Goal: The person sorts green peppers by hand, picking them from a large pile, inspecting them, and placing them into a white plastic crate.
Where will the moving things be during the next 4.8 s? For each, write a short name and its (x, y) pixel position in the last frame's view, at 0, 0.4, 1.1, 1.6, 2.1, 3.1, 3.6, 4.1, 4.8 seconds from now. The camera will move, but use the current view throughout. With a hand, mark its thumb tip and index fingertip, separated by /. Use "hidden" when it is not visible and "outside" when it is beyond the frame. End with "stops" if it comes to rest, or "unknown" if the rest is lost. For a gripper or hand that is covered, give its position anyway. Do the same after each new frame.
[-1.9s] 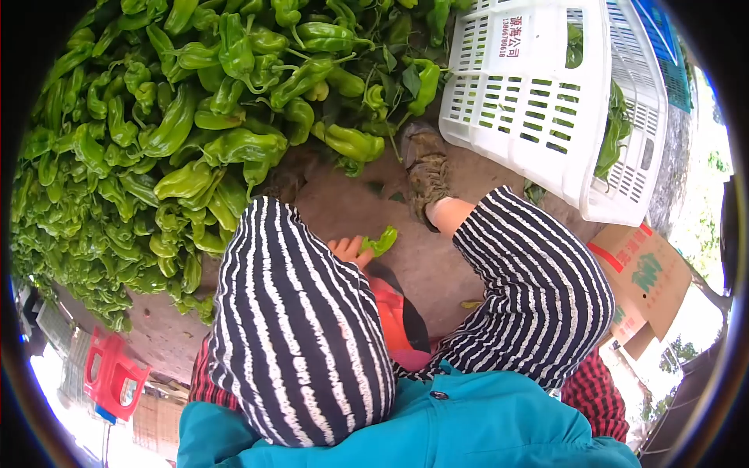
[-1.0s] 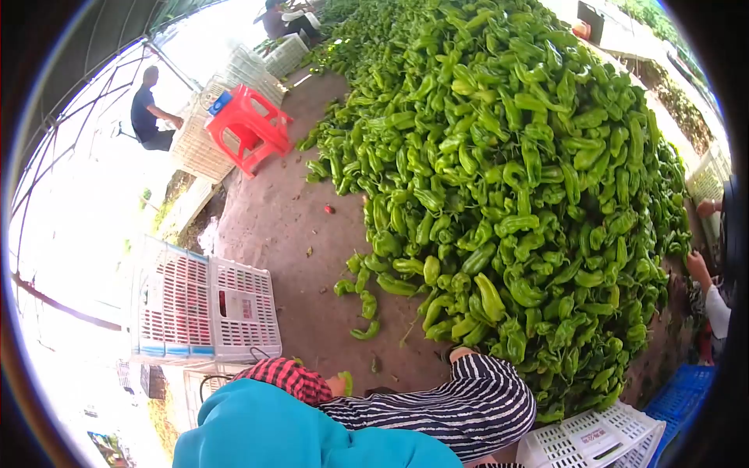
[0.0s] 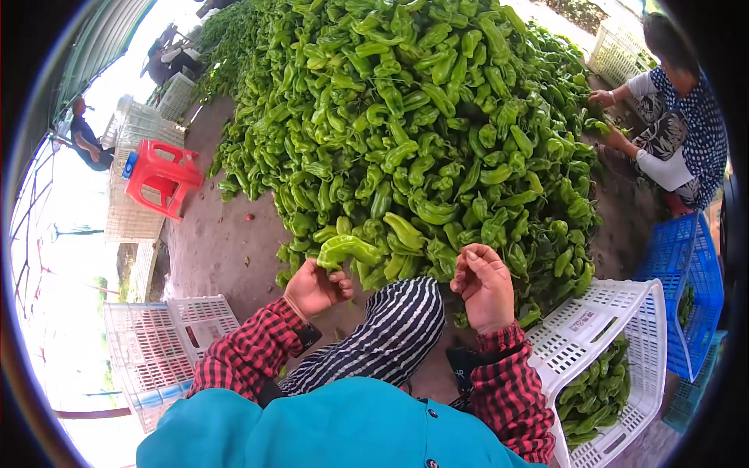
curled light green pepper: (348, 248) (394, 274) (467, 281) (460, 279) hidden hidden hidden hidden hidden
small curved green pepper: (319, 307) (319, 307) (320, 308) (329, 301) (362, 260) hidden hidden hidden hidden
bunch of small green peppers: hidden hidden hidden hidden hidden (428, 254) (419, 253) (450, 285) (440, 254)
large long green pepper: (382, 199) (382, 199) (382, 199) (382, 199) (382, 199) (382, 199) (382, 199) (384, 196) (410, 227)
left hand: (323, 257)/(336, 259) (368, 267)/(387, 269) (312, 311)/(302, 310) (330, 300)/(332, 302) (358, 260)/(367, 261) (382, 271)/(382, 269) (386, 277)/(389, 265) (383, 214)/(371, 202) (400, 219)/(418, 225)
right hand: (472, 255)/(467, 251) (396, 288)/(403, 255) (470, 283)/(475, 275) (468, 271)/(462, 274) (422, 252)/(417, 255) (436, 247)/(425, 251) (427, 248)/(417, 251) (463, 281)/(451, 282) (436, 252)/(447, 245)

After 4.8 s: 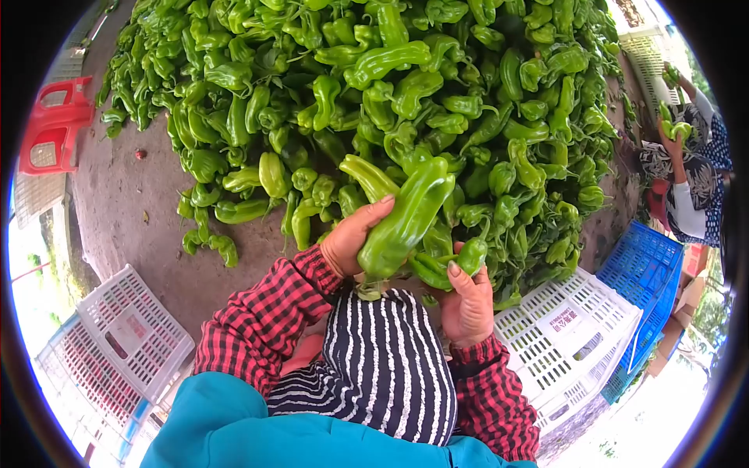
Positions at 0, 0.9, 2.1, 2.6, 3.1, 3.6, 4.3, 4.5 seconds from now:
bunch of small green peppers: (451, 266) hidden hidden hidden (623, 392) hidden hidden hidden
large long green pepper: (406, 218) (486, 256) (521, 276) (528, 285) (516, 272) (517, 297) (617, 397) hidden
left hand: (388, 197)/(416, 207) (432, 286)/(490, 254) (388, 257)/(387, 233) (487, 287)/(485, 290) (480, 261)/(475, 288) (466, 299)/(484, 262) (399, 268)/(396, 260) (401, 240)/(407, 228)
right hand: (449, 269)/(459, 246) (490, 288)/(463, 243) (524, 285)/(532, 261) (557, 324)/(538, 261) (622, 390)/(634, 384) (575, 356)/(574, 331) (611, 424)/(611, 417) (597, 414)/(604, 410)

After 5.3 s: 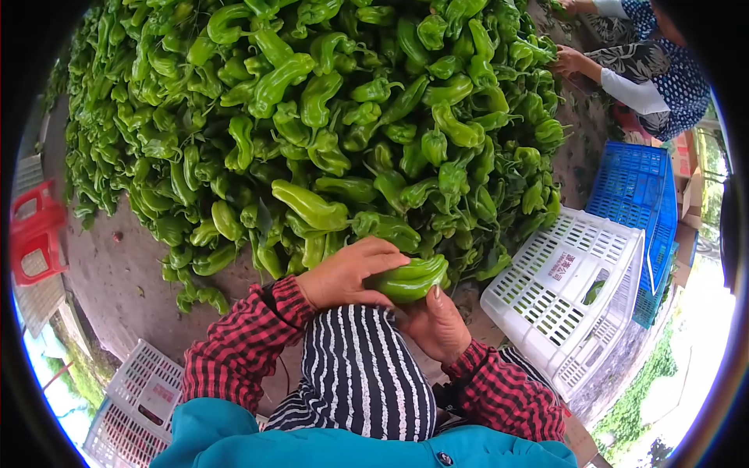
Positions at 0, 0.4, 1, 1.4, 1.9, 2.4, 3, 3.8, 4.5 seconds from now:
thick curved green pepper: (410, 280) (456, 303) (448, 288) (627, 341) (641, 344) hidden hidden hidden hidden
short green pepper: hidden hidden hidden (322, 144) (344, 153) (458, 192) (496, 269) (496, 258) hidden
bunch of wrinkled green peppers: hidden hidden hidden hidden hidden hidden (439, 148) (507, 288) (485, 263)
left hand: (387, 296)/(404, 260) (341, 203)/(340, 182) (398, 271)/(395, 255) (342, 153)/(329, 159) (366, 172)/(342, 151) (453, 225)/(435, 193) (440, 154)/(433, 128) (422, 205)/(418, 187) (459, 269)/(461, 247)
right hand: (433, 285)/(409, 274) (468, 296)/(454, 273) (470, 299)/(440, 258) (619, 348)/(629, 337) (629, 341)/(647, 338) (492, 295)/(495, 266) (480, 274)/(492, 257) (501, 300)/(504, 260) (468, 286)/(496, 255)

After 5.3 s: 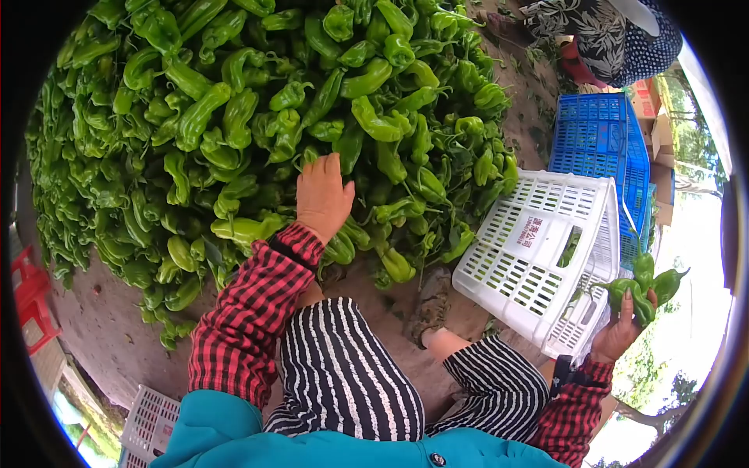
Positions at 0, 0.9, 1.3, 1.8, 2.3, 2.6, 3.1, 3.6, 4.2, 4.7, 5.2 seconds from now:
glossy long green pepper: (348, 146) (452, 263) (478, 301) (476, 295) (489, 310) (500, 298) (542, 327) (503, 339) (593, 334) hidden hidden
stemmed light green pepper: hidden (394, 153) (391, 165) (462, 276) (480, 288) (491, 274) (551, 283) (523, 291) (604, 295) hidden hidden
tapered light green pepper: hidden hidden (404, 124) (404, 124) (406, 150) (465, 253) (525, 260) (508, 267) (608, 269) hidden hidden
slim long-stemmed green pepper: hidden (426, 143) (426, 143) (426, 143) (426, 143) (426, 143) (426, 143) (426, 143) (426, 143) (428, 140) (498, 273)
left hand: (349, 183)/(337, 161) (409, 264)/(424, 231) (379, 178)/(398, 160) (423, 272)/(463, 263) (395, 151)/(391, 136) (447, 249)/(457, 243) (460, 254)/(466, 272) (447, 247)/(454, 249) (437, 245)/(436, 242) (426, 165)/(406, 150) (416, 167)/(414, 148)
right hand: (624, 295)/(643, 283) (447, 266)/(440, 246) (479, 294)/(468, 276) (492, 289)/(476, 262) (494, 312)/(480, 274) (501, 315)/(498, 249) (524, 346)/(545, 289) (473, 336)/(490, 308) (566, 333)/(599, 301) (566, 303)/(582, 273) (505, 266)/(495, 258)

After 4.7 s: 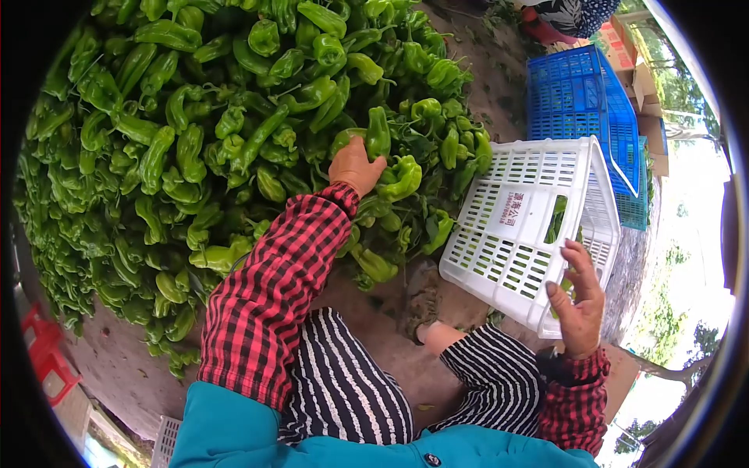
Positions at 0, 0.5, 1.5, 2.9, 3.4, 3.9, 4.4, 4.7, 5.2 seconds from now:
slim long-stemmed green pepper: (378, 133) (466, 264) (474, 285) (477, 293) (477, 328) (629, 307) hidden hidden hidden
narrow green pepper: hidden hidden (447, 286) (449, 292) (446, 329) (625, 289) hidden hidden hidden
green pepper with hooked stem: hidden hidden (363, 139) (425, 270) (417, 315) (621, 277) hidden hidden hidden
broad light green pepper: hidden hidden hidden (331, 131) (405, 284) (644, 267) hidden hidden hidden
left hand: (381, 160)/(359, 148) (365, 165)/(359, 146) (350, 149)/(349, 126) (335, 156)/(333, 126) (398, 315)/(420, 275) (406, 298)/(409, 274) (264, 164)/(255, 133) (267, 191)/(256, 170) (331, 165)/(322, 143)
right hand: (550, 288)/(566, 251) (473, 256)/(463, 248) (469, 284)/(451, 248) (471, 299)/(447, 256) (479, 325)/(442, 286) (624, 295)/(635, 271) (467, 326)/(475, 279) (399, 342)/(394, 312) (392, 334)/(387, 316)

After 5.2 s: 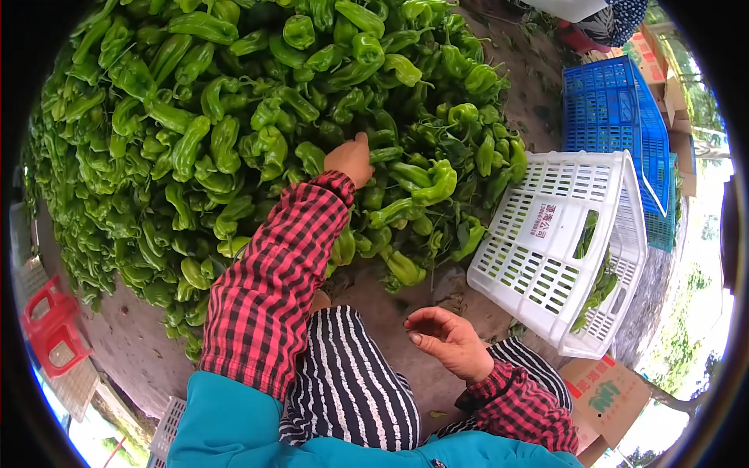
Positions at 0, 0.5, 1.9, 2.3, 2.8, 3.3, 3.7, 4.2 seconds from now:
bunch of slender green peppers: hidden (422, 235) (468, 298) (470, 295) (501, 300) hidden hidden hidden
slender dark green pepper: hidden hidden hidden (388, 159) (467, 253) hidden hidden hidden
plump light green pepper: hidden hidden hidden hidden hidden (368, 137) (457, 235) (469, 304)
left hand: (366, 165)/(358, 142) (410, 258)/(417, 228) (389, 135)/(399, 125) (370, 163)/(373, 143) (410, 181)/(395, 168) (343, 145)/(349, 136) (396, 261)/(411, 252) (360, 186)/(348, 179)
right hand: (415, 339)/(411, 319) (428, 294)/(440, 249) (502, 299)/(462, 271) (503, 298)/(462, 265) (549, 311)/(504, 265) (634, 293)/(661, 273) (487, 290)/(473, 256) (457, 298)/(456, 285)

